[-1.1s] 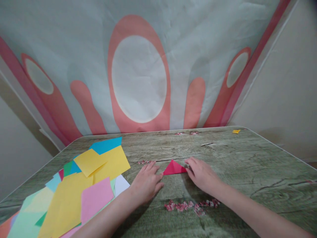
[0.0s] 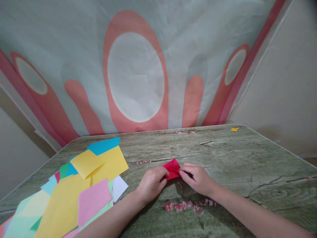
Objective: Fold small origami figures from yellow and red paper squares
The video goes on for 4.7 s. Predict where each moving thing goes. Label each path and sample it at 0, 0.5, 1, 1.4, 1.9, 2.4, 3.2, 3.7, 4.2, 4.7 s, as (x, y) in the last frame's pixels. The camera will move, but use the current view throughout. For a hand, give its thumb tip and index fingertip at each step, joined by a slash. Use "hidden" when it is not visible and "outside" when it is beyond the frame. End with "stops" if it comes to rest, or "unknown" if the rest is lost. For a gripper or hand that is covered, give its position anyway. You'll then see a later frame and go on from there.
left hand: (165, 179)/(170, 180) (164, 183)/(169, 178) (169, 175)/(172, 177) (168, 168)/(171, 171) (182, 191)/(180, 170) (185, 199)/(180, 172) (183, 198)/(179, 173) (184, 197)/(179, 172) (172, 177)/(175, 171) (170, 173)/(173, 171)
right hand: (182, 173)/(180, 177) (184, 172)/(177, 173) (184, 175)/(179, 176) (181, 167)/(182, 175) (181, 166)/(182, 173) (180, 167)/(182, 169) (179, 173)/(180, 169) stops

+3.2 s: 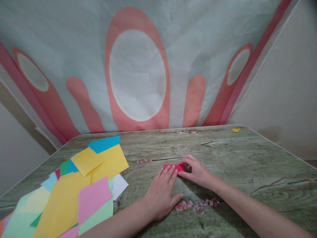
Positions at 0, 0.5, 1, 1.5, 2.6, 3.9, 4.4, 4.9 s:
left hand: (184, 198)/(180, 172) (185, 197)/(180, 172) (173, 176)/(176, 171) (171, 172)/(174, 170) (170, 172)/(173, 169) (171, 180)/(173, 170) (171, 180)/(172, 170) (175, 186)/(177, 173)
right hand: (180, 173)/(181, 168) (180, 173)/(181, 167) (180, 174)/(180, 166) (179, 174)/(180, 166) (180, 173)/(181, 167) (181, 179)/(173, 173) (188, 177)/(182, 174) (183, 177)/(179, 174)

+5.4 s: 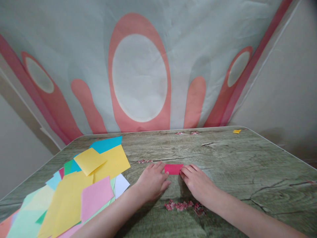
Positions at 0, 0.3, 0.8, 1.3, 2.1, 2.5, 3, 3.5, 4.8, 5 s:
left hand: (170, 183)/(170, 176) (167, 184)/(166, 178) (167, 179)/(165, 179) (168, 174)/(170, 165) (168, 178)/(166, 178) (168, 176)/(169, 177) (167, 176)/(169, 176) (167, 170)/(164, 176) (182, 194)/(180, 172) (182, 195)/(180, 172)
right hand: (183, 178)/(181, 177) (186, 177)/(185, 179) (181, 173)/(181, 165) (182, 175)/(182, 171) (183, 173)/(178, 176) (189, 170)/(177, 169) (186, 174)/(179, 174) (183, 168)/(186, 175) (182, 167)/(179, 164) (182, 167)/(179, 166)

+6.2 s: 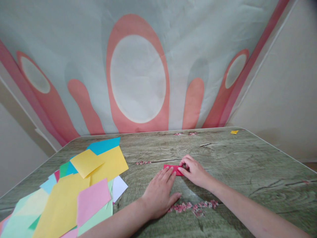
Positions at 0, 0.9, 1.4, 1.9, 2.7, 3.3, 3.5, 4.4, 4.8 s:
left hand: (181, 196)/(178, 173) (181, 196)/(177, 174) (180, 196)/(175, 177) (175, 191)/(168, 175) (168, 176)/(167, 178) (165, 176)/(167, 164) (167, 176)/(169, 164) (174, 168)/(176, 166) (173, 166)/(174, 164)
right hand: (181, 168)/(181, 168) (181, 178)/(176, 178) (180, 180)/(176, 178) (187, 179)/(184, 180) (178, 175)/(176, 165) (176, 176)/(179, 167) (178, 172)/(181, 167) (182, 160)/(179, 155) (182, 161)/(178, 159)

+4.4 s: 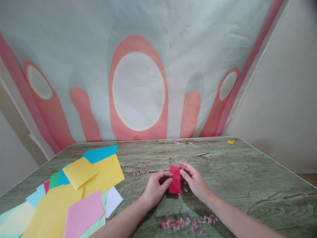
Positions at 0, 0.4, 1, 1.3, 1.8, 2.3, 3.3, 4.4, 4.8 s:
left hand: (173, 180)/(174, 177) (172, 177)/(173, 175) (173, 180)/(173, 173) (174, 181)/(174, 172) (173, 182)/(174, 171) (174, 180)/(174, 171) (174, 181)/(175, 173) (173, 179)/(176, 173) (174, 181)/(175, 176)
right hand: (181, 171)/(178, 165) (180, 172)/(176, 169) (181, 172)/(183, 171) (180, 172)/(184, 173) (181, 173)/(181, 170) (180, 174)/(180, 171) (180, 177)/(178, 174) (179, 179)/(175, 176) (179, 177)/(175, 176)

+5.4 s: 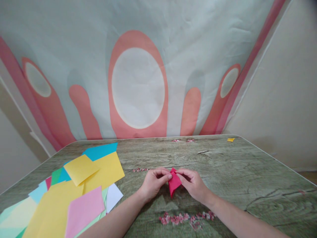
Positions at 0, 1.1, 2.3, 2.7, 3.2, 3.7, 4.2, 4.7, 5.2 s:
red origami paper: (174, 181) (173, 184) (174, 171) (174, 173) (173, 173) (173, 174) (174, 174) stops
left hand: (172, 175)/(173, 178) (173, 177)/(170, 175) (170, 173)/(169, 170) (170, 173)/(171, 172) (170, 173)/(169, 174) (171, 178)/(172, 177) (174, 182)/(175, 175) stops
right hand: (177, 175)/(172, 176) (176, 176)/(175, 179) (180, 173)/(178, 171) (180, 174)/(177, 172) (178, 175)/(175, 173) (177, 177)/(172, 175) (177, 174)/(173, 171) stops

